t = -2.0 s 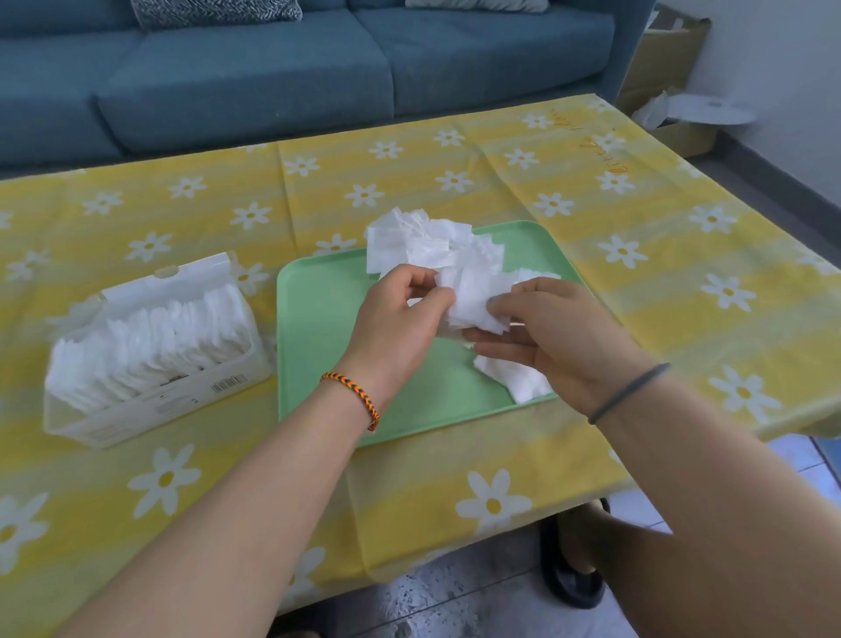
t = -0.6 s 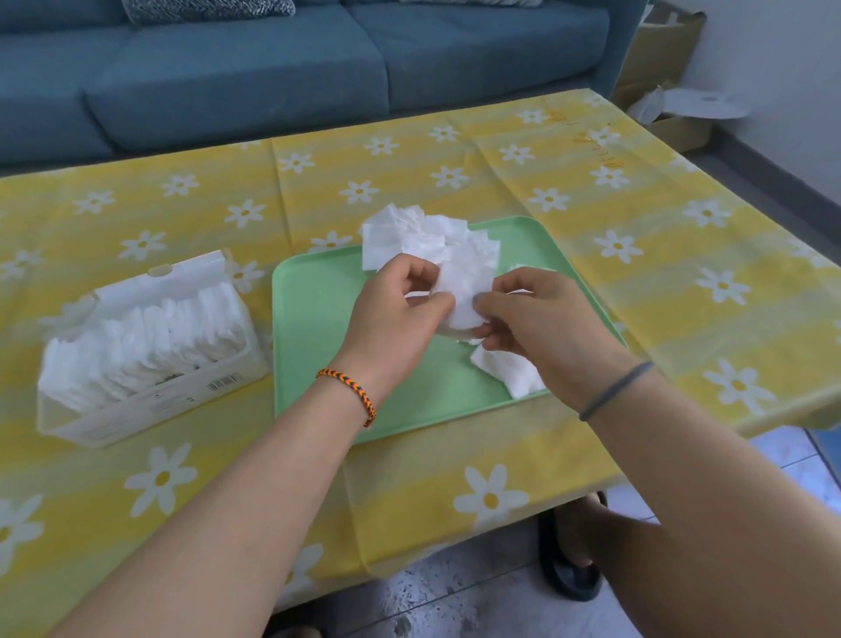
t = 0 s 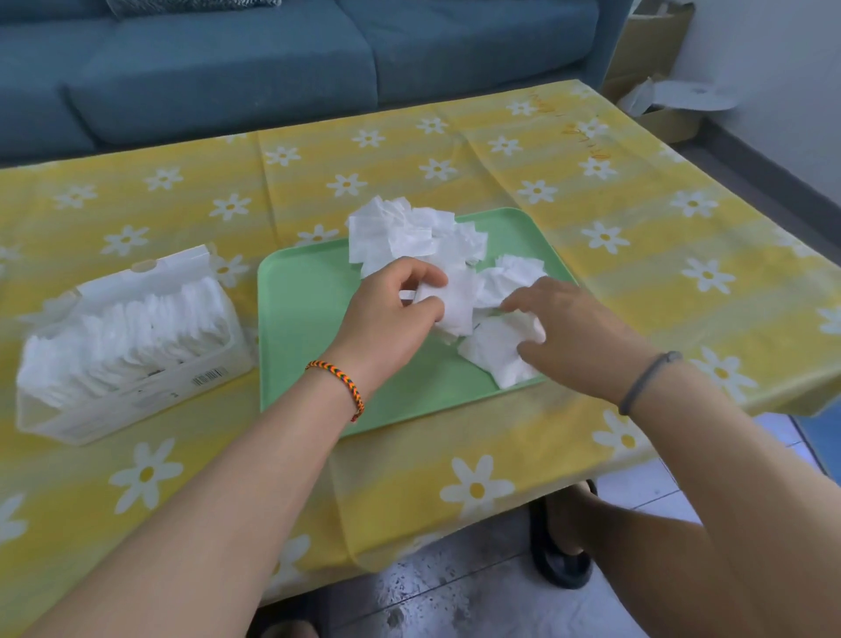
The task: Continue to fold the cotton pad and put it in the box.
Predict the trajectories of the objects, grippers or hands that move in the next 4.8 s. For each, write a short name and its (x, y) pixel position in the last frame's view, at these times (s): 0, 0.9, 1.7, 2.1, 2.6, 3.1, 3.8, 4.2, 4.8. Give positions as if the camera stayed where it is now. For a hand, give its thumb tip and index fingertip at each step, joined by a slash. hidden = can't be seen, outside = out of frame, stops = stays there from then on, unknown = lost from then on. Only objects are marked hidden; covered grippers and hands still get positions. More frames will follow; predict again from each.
stack of white cotton pads: (451, 300) (453, 305) (459, 304) (465, 306) (465, 305) (454, 300) (458, 305) (466, 293) (453, 295)
white cotton pad: (505, 342) (485, 292) (474, 301) (472, 302) hidden hidden hidden hidden hidden
white cotton pad: hidden hidden hidden hidden hidden (561, 344) (566, 312) (476, 292) hidden
left hand: (433, 309)/(451, 285) (458, 273)/(473, 287) (450, 269)/(461, 291) (454, 285)/(458, 299) (456, 284)/(445, 304) (429, 293)/(423, 269) (444, 312)/(463, 286) (442, 303)/(459, 279) (430, 292)/(428, 269)
right hand: (529, 340)/(501, 305) (497, 288)/(503, 239) (498, 309)/(494, 265) (494, 300)/(496, 263) (488, 297)/(493, 266) (538, 278)/(528, 263) (568, 313)/(565, 310) (482, 292)/(492, 266) (497, 286)/(509, 265)

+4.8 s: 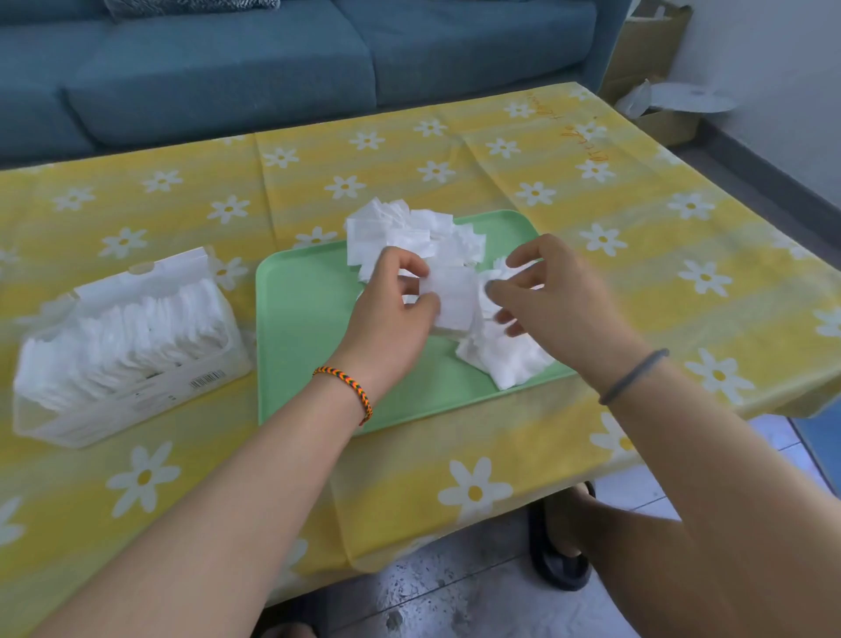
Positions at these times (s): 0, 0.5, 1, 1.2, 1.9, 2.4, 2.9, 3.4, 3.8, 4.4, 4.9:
white cotton pad: (507, 357) (490, 354) (491, 288) (467, 288) hidden hidden hidden hidden hidden hidden hidden
white cotton pad: hidden hidden hidden hidden hidden (500, 343) (506, 266) (458, 288) hidden hidden hidden
white cotton pad: hidden hidden hidden hidden hidden hidden (512, 355) (512, 355) (512, 355) (509, 344) (467, 279)
left hand: (428, 294)/(426, 272) (417, 302)/(437, 296) (424, 303)/(449, 294) (424, 287)/(460, 289) (443, 297)/(446, 284) (419, 296)/(431, 295) (427, 299)/(446, 285) (442, 280)/(433, 302) (419, 287)/(421, 276) (425, 309)/(436, 289) (435, 302)/(456, 282)
right hand: (495, 289)/(507, 268) (512, 347)/(479, 329) (503, 281)/(502, 276) (485, 283)/(482, 280) (478, 289)/(477, 293) (520, 350)/(497, 325) (524, 268)/(520, 261) (476, 296)/(478, 284) (534, 331)/(499, 317) (521, 343)/(503, 338) (486, 279)/(481, 266)

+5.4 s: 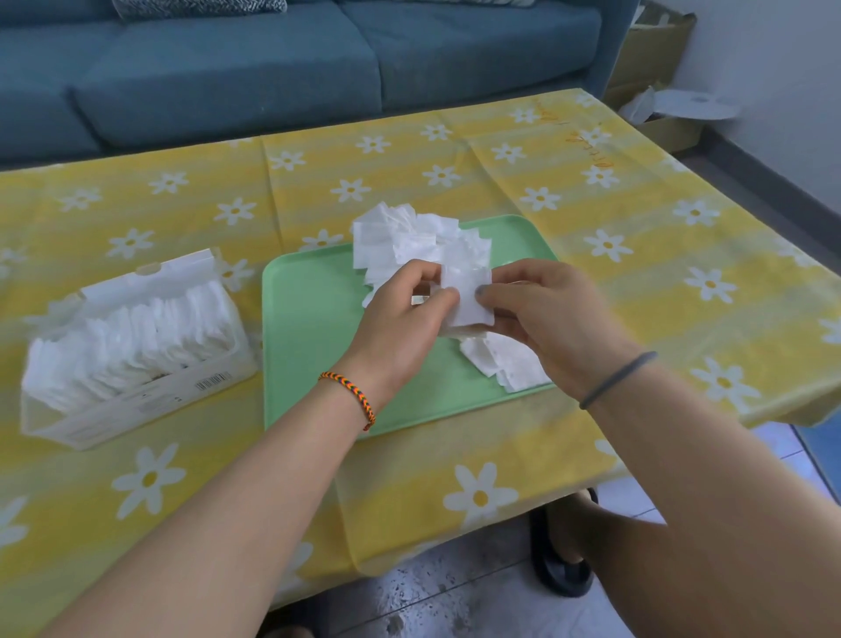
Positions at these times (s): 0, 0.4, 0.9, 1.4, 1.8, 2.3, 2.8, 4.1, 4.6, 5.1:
white cotton pad: hidden (513, 356) (505, 331) (465, 292) hidden hidden hidden hidden hidden hidden
white cotton pad: hidden hidden hidden (492, 356) (492, 356) (492, 352) (490, 275) hidden hidden hidden
white cotton pad: hidden hidden hidden hidden hidden hidden (526, 366) (521, 367) (502, 281) hidden
left hand: (459, 292)/(465, 285) (433, 295)/(419, 270) (431, 307)/(444, 291) (431, 294)/(460, 290) (433, 293)/(441, 282) (421, 291)/(435, 291) (430, 309)/(452, 284) (433, 308)/(450, 295) (439, 280)/(462, 292) (438, 292)/(432, 279)
right hand: (484, 299)/(481, 291) (540, 328)/(510, 314) (523, 316)/(517, 326) (479, 302)/(473, 290) (483, 291)/(487, 288) (505, 366)/(472, 355) (491, 278)/(501, 267) (534, 356)/(518, 350) (508, 278)/(509, 268) (468, 291)/(469, 298)

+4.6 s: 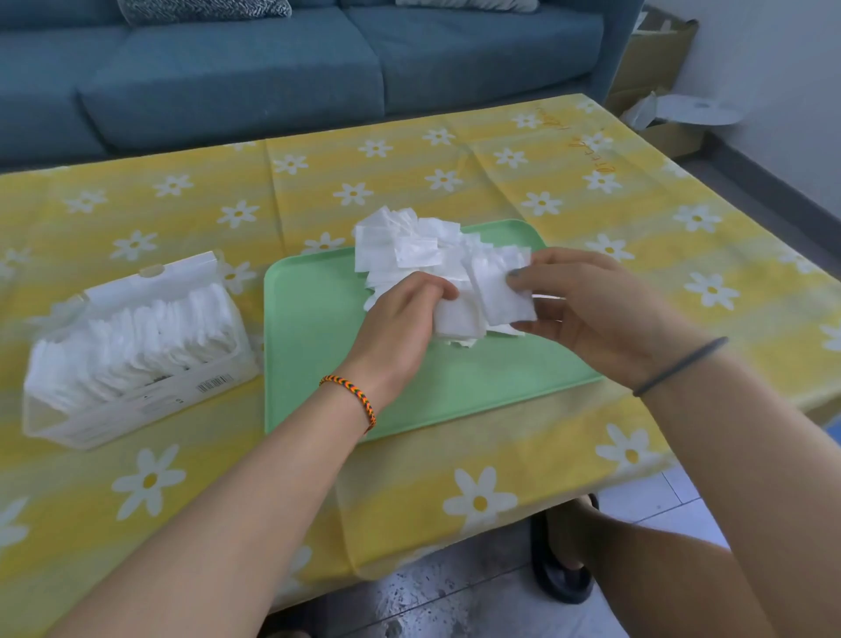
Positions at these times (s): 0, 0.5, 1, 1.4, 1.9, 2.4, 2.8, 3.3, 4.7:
stack of white cotton pads: (457, 310) (454, 300) (406, 304) (272, 302) (68, 386) (42, 402) (52, 398) (51, 398) (22, 380)
left hand: (440, 284)/(463, 297) (440, 296)/(433, 283) (387, 278)/(361, 267) (198, 268)/(201, 281) (40, 399)/(52, 336) (2, 444)/(7, 399) (64, 426)/(20, 416) (57, 421)/(27, 420) (60, 395)/(19, 413)
right hand: (509, 283)/(510, 272) (469, 296)/(470, 302) (396, 282)/(387, 292) (267, 288)/(267, 286) (26, 383)/(60, 375) (20, 398)/(24, 379) (33, 381)/(52, 382) outside/(43, 374) (44, 383)/(73, 387)

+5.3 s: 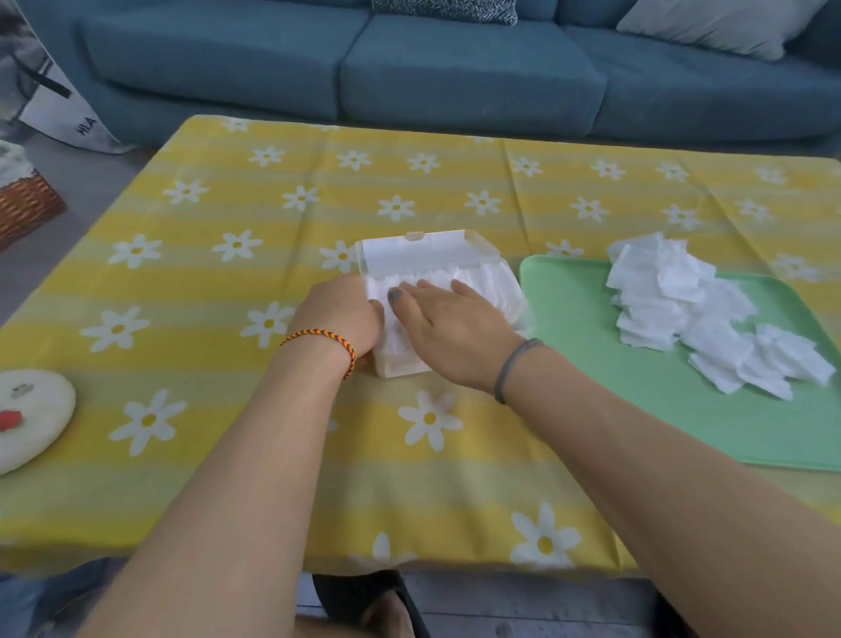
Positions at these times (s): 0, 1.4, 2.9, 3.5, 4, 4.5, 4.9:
small stack of white cotton pads: hidden (716, 299) (726, 320) (722, 322) (711, 333) (711, 337) (731, 331)
white cotton pad: hidden hidden hidden hidden (774, 359) (792, 324) (759, 324)
left hand: (367, 303)/(360, 317) (694, 294)/(693, 303) (734, 312)/(713, 308) (723, 317)/(709, 301) (675, 315)/(719, 315) (679, 327)/(720, 318) (716, 294)/(735, 304)
right hand: (409, 303)/(396, 297) (742, 309)/(741, 298) (750, 335)/(748, 319) (742, 331)/(739, 319) (796, 412)/(746, 382) (833, 330)/outside (793, 341)/(771, 323)

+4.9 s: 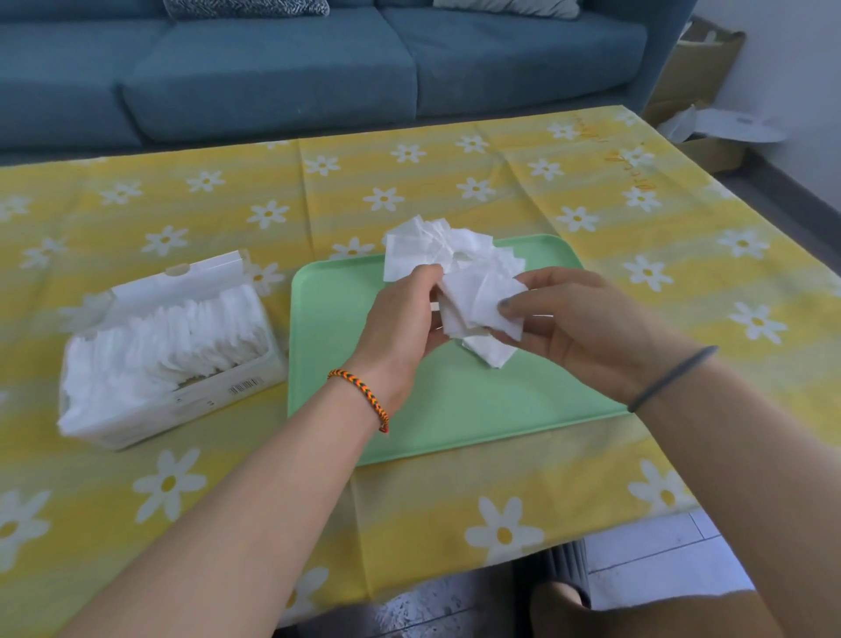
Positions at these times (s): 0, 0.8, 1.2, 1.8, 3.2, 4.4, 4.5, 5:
small stack of white cotton pads: (460, 310) (460, 304) (451, 306) (460, 306) (477, 312) (463, 311) (461, 311) (458, 321)
white cotton pad: (486, 297) (468, 306) (458, 315) hidden hidden hidden hidden hidden
white cotton pad: (490, 349) (490, 349) (490, 349) (490, 349) (486, 311) hidden hidden hidden
white cotton pad: hidden hidden hidden hidden hidden (551, 301) (547, 313) (511, 306)
left hand: (440, 277)/(466, 281) (440, 278)/(438, 275) (433, 286)/(415, 272) (442, 283)/(455, 288) (460, 290)/(470, 295) (441, 314)/(461, 299) (445, 315)/(461, 298) (447, 287)/(457, 299)
right hand: (501, 312)/(494, 294) (476, 317)/(474, 301) (469, 325)/(474, 311) (481, 303)/(484, 282) (488, 315)/(500, 283) (562, 351)/(536, 320) (556, 336)/(536, 309) (527, 297)/(513, 282)

